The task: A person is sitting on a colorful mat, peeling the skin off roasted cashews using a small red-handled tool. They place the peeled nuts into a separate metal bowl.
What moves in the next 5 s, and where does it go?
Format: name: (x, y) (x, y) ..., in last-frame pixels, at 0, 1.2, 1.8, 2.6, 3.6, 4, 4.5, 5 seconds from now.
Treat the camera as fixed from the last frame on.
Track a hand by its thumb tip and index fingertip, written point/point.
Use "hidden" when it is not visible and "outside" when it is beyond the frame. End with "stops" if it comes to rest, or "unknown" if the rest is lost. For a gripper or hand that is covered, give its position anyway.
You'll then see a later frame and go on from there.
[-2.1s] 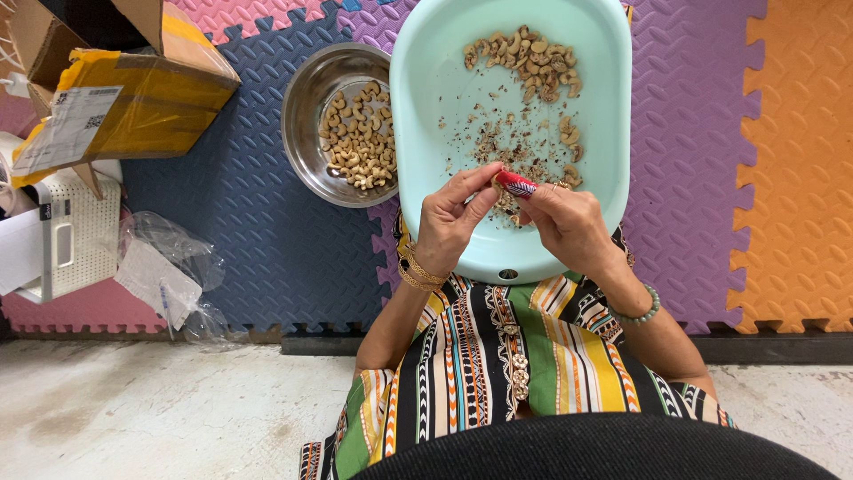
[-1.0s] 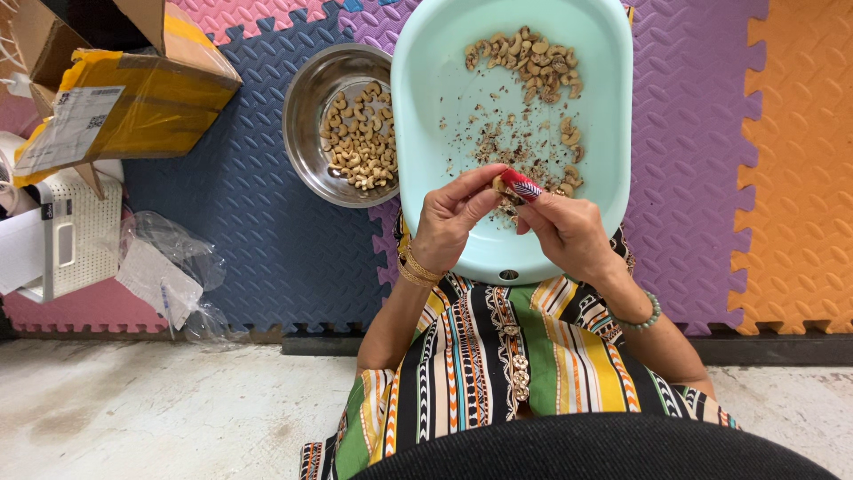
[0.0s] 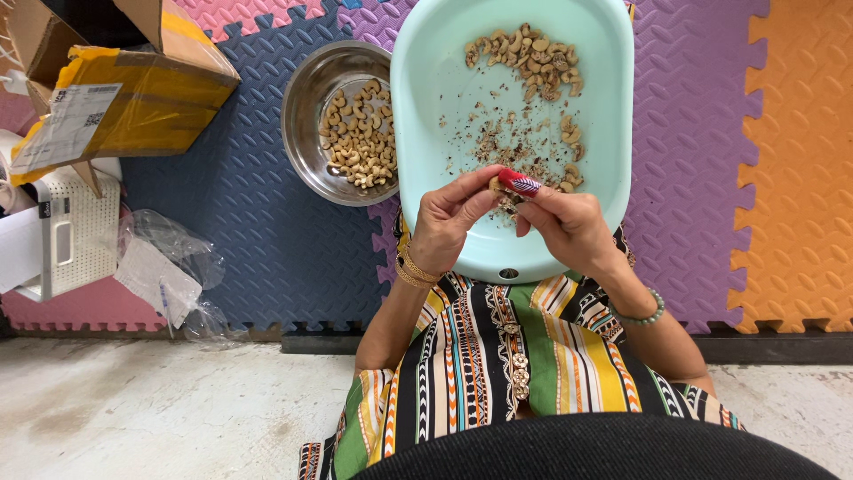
small red-handled peeling tool: (520, 185) (535, 187) (519, 185) (523, 184) (528, 185) (543, 177) (522, 186) (522, 185)
left hand: (494, 200)/(498, 172) (488, 200)/(498, 177) (496, 201)/(497, 173) (496, 204)/(502, 177) (498, 202)/(505, 182) (481, 187)/(503, 173) (482, 189)/(502, 182) (486, 192)/(501, 184)
right hand: (522, 209)/(509, 195) (539, 207)/(524, 194) (517, 212)/(507, 205) (532, 206)/(514, 195) (529, 203)/(521, 199) (538, 204)/(529, 186) (538, 208)/(512, 193) (531, 211)/(513, 195)

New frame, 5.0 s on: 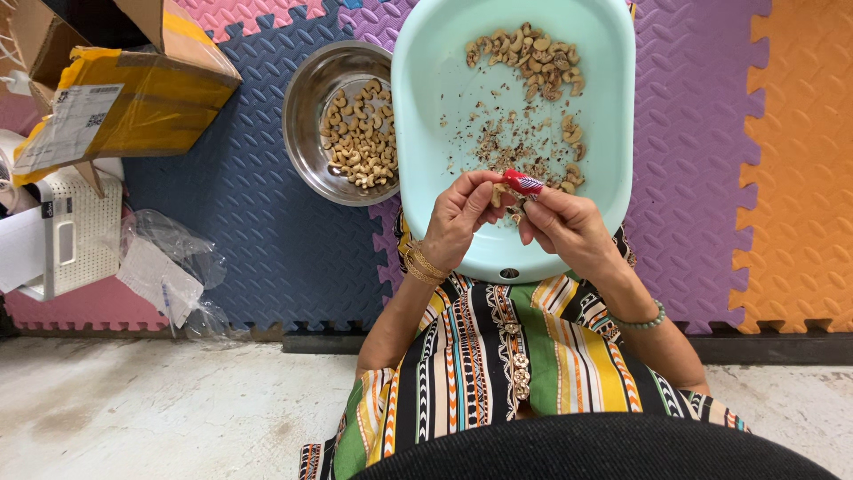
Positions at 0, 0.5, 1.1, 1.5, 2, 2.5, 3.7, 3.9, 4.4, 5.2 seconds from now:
small red-handled peeling tool: (522, 185) (555, 164) (567, 164) (570, 160) (545, 179) (548, 164) (539, 169) (543, 164) (553, 156) (545, 162)
cashew nut: (497, 195) (414, 169) hidden hidden hidden hidden hidden hidden hidden hidden
cashew nut: hidden hidden hidden hidden (496, 151) (523, 153) (520, 168) (517, 158) (513, 157) (508, 163)
left hand: (487, 192)/(501, 184) (403, 168)/(413, 159) (521, 103)/(525, 86) (545, 85)/(549, 62) (500, 163)/(495, 146) (514, 166)/(521, 148) (514, 179)/(518, 162) (506, 175)/(512, 155) (498, 166)/(510, 155) (513, 183)/(511, 153)
right hand: (532, 211)/(513, 195) (559, 192)/(543, 174) (572, 174)/(560, 164) (576, 160)/(562, 151) (547, 192)/(537, 178) (552, 194)/(539, 172) (540, 190)/(528, 177) (547, 188)/(532, 166) (565, 179)/(547, 151) (549, 192)/(536, 182)

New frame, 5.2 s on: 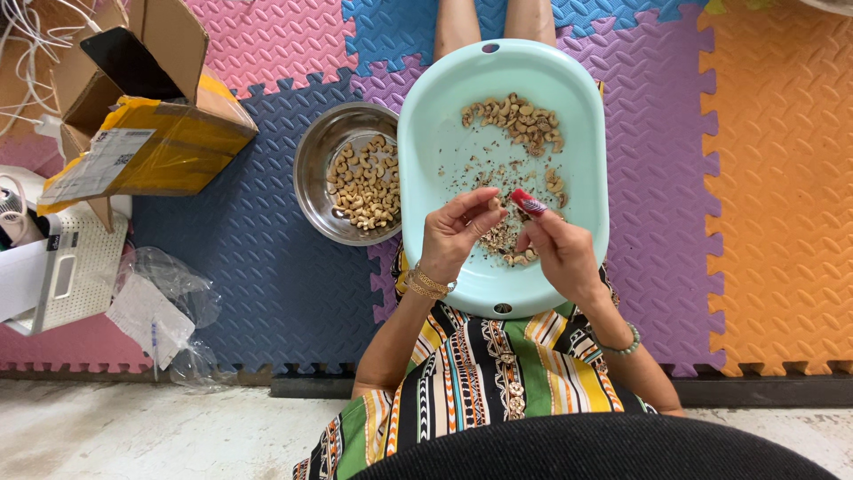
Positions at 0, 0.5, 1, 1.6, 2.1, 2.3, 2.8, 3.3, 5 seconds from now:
small red-handled peeling tool: (526, 204) (517, 214) (522, 206) (533, 209) (560, 197) (556, 199) (557, 195) (556, 205) (572, 203)
left hand: (499, 221)/(497, 195) (503, 230)/(499, 204) (500, 234)/(500, 205) (376, 216)/(353, 189) (387, 297)/(394, 296) (315, 334)/(331, 341) (367, 434)/(358, 425) (377, 285)/(369, 305) (462, 220)/(472, 204)
right hand: (530, 229)/(519, 221) (519, 237)/(512, 239) (529, 229)/(513, 214) (538, 224)/(526, 213) (565, 213)/(555, 201) (559, 216)/(547, 204) (562, 209)/(554, 195) (564, 219)/(556, 207) (581, 217)/(571, 200)

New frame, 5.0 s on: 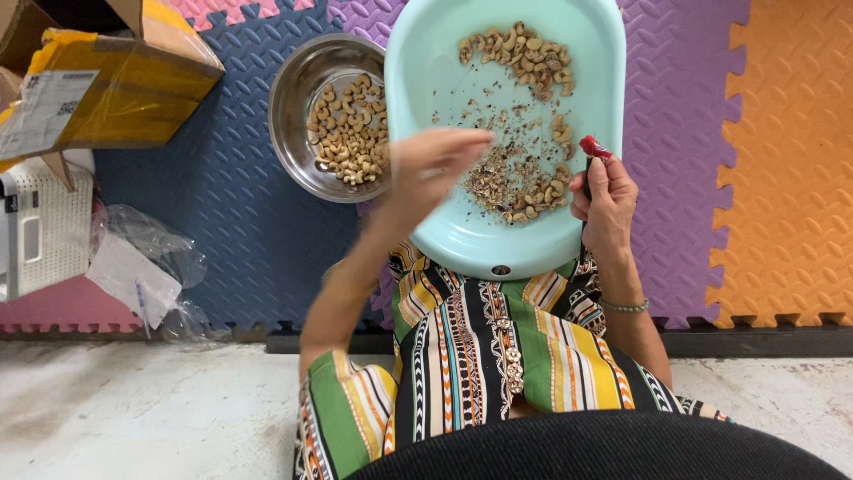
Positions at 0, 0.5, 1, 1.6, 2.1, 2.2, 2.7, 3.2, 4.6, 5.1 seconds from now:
small red-handled peeling tool: (593, 151) (599, 145) (589, 145) (564, 162) (542, 182) (544, 181) (557, 172) (565, 166) (553, 170) (551, 174)
cashew nut: hidden hidden hidden (537, 165) (521, 165) (519, 166) (514, 167) (460, 153) hidden hidden
left hand: (480, 162)/(494, 143) (565, 183)/(566, 179) (542, 188)/(561, 185) (534, 177)/(545, 159) (517, 179)/(526, 158) (513, 176)/(523, 154) (511, 178)/(510, 145) (456, 155)/(468, 143) (529, 174)/(536, 159) (527, 181)/(535, 160)
right hand: (601, 167)/(592, 148) (602, 161)/(595, 143) (593, 160)/(584, 144) (572, 175)/(558, 164) (551, 202)/(537, 184) (552, 201)/(537, 181) (558, 199)/(549, 171) (572, 185)/(558, 165) (554, 194)/(547, 172) (550, 201)/(545, 174)

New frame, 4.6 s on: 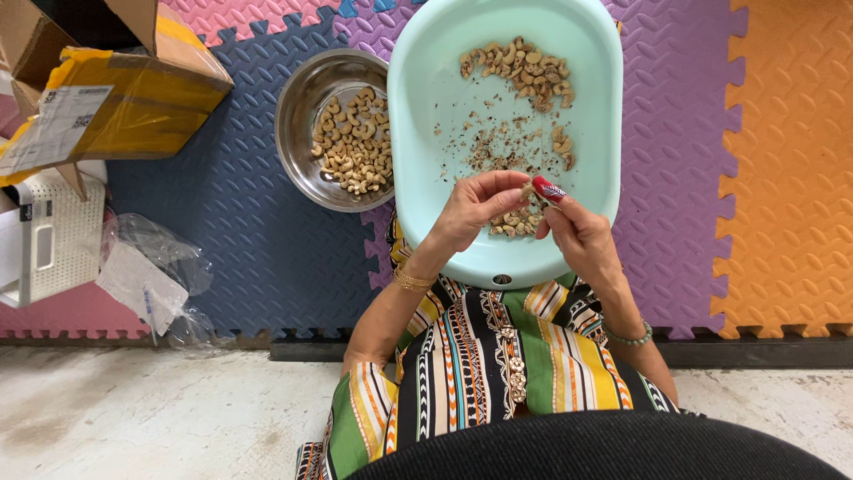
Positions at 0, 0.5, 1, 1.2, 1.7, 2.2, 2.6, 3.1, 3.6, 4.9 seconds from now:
left hand: (523, 198)/(529, 182) (520, 207)/(527, 185) (519, 214)/(522, 186) (521, 214)/(525, 187) (521, 216)/(524, 190) (520, 217)/(520, 189) (519, 214)/(519, 187) (516, 212)/(518, 185) (517, 214)/(519, 189) (506, 207)/(514, 181)
right hand: (551, 217)/(542, 194) (546, 224)/(539, 197) (543, 226)/(535, 200) (544, 228)/(534, 210) (545, 222)/(534, 212) (541, 224)/(533, 210) (542, 216)/(532, 210) (541, 223)/(530, 208) (539, 216)/(530, 203) (551, 204)/(536, 183)

